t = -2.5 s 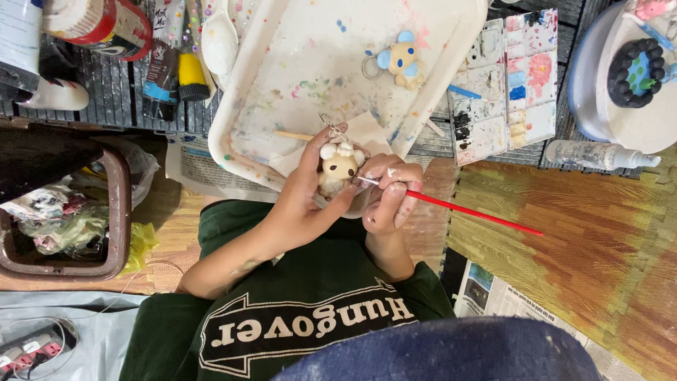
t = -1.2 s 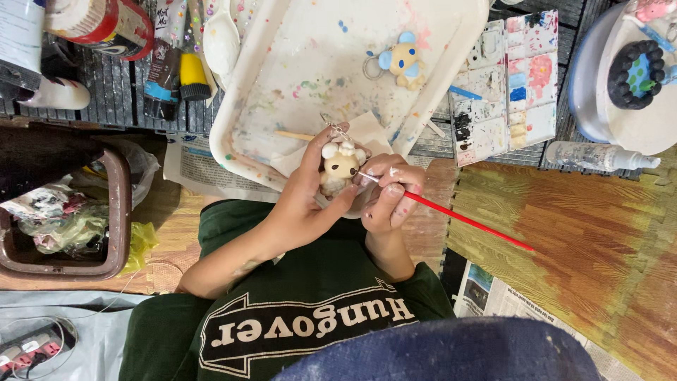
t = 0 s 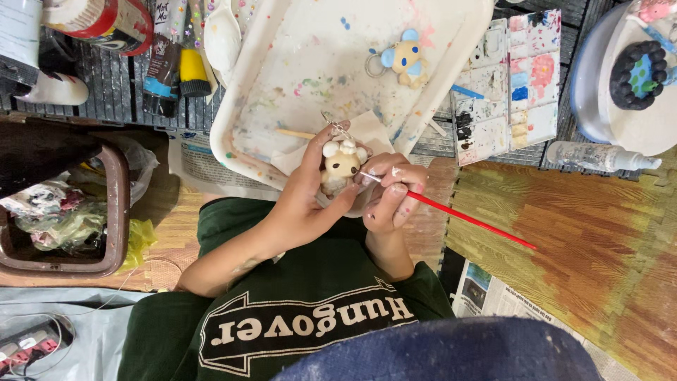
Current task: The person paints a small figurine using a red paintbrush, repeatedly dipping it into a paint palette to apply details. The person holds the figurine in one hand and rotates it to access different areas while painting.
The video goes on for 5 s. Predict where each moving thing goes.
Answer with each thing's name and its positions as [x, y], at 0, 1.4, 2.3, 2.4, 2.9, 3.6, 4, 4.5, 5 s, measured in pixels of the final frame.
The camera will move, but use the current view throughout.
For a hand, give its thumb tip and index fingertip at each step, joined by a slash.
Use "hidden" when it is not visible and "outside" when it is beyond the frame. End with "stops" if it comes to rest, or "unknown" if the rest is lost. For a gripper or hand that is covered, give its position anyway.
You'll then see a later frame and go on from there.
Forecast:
cream animal figurine with white ears: [341, 165] [342, 165] [342, 165] [346, 163] [341, 154] [357, 142] [369, 149] stops
red paintbrush: [446, 210] [450, 210] [451, 211] [461, 218] [447, 209] [550, 213] [527, 192] [536, 167] [531, 170]
left hand: [354, 189]/[342, 123] [355, 189]/[341, 123] [355, 189]/[342, 123] [352, 189]/[342, 124] [342, 175]/[334, 127] [354, 175]/[350, 116] [363, 174]/[368, 122] [364, 176]/[363, 116] [363, 178]/[363, 119]
right hand: [396, 185]/[390, 176] [398, 185]/[390, 178] [404, 189]/[394, 181] [427, 195]/[417, 179] [438, 176]/[441, 165] [530, 177]/[534, 181] [507, 164]/[515, 166] [497, 153]/[500, 156] [496, 157]/[499, 159]

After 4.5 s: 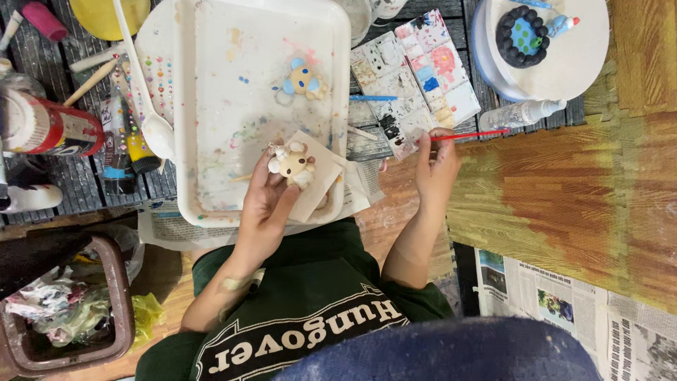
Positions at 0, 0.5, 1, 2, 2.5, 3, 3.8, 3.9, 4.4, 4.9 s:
red paintbrush: [461, 135] [459, 140] [459, 146] [390, 185] [384, 180] [386, 177] [385, 173] stops
right hand: [425, 134]/[429, 136] [427, 138]/[431, 139] [427, 139]/[430, 138] [343, 187]/[341, 175] [332, 179]/[333, 170] [333, 176]/[333, 169] stops

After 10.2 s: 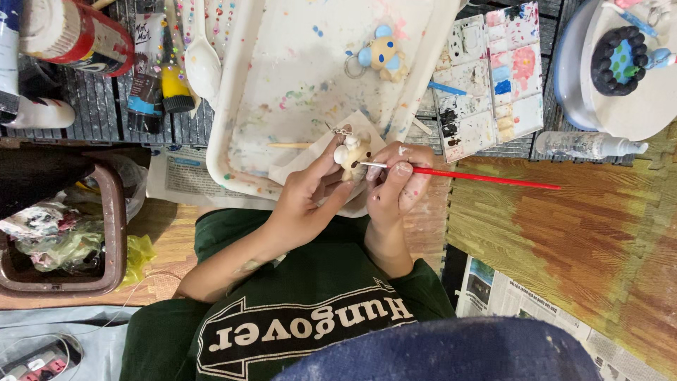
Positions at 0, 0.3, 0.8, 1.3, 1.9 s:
cream animal figurine with white ears: [352, 156] [352, 155] [352, 155] [351, 156] [314, 152]
red paintbrush: [459, 176] [460, 175] [460, 175] [461, 175] [487, 188]
left hand: [351, 187]/[344, 130] [351, 187]/[343, 128] [351, 186]/[344, 129] [350, 188]/[342, 129] [319, 186]/[304, 116]
right hand: [403, 163]/[397, 159] [404, 162]/[396, 160] [405, 163]/[398, 160] [409, 165]/[397, 164] [473, 156]/[472, 152]

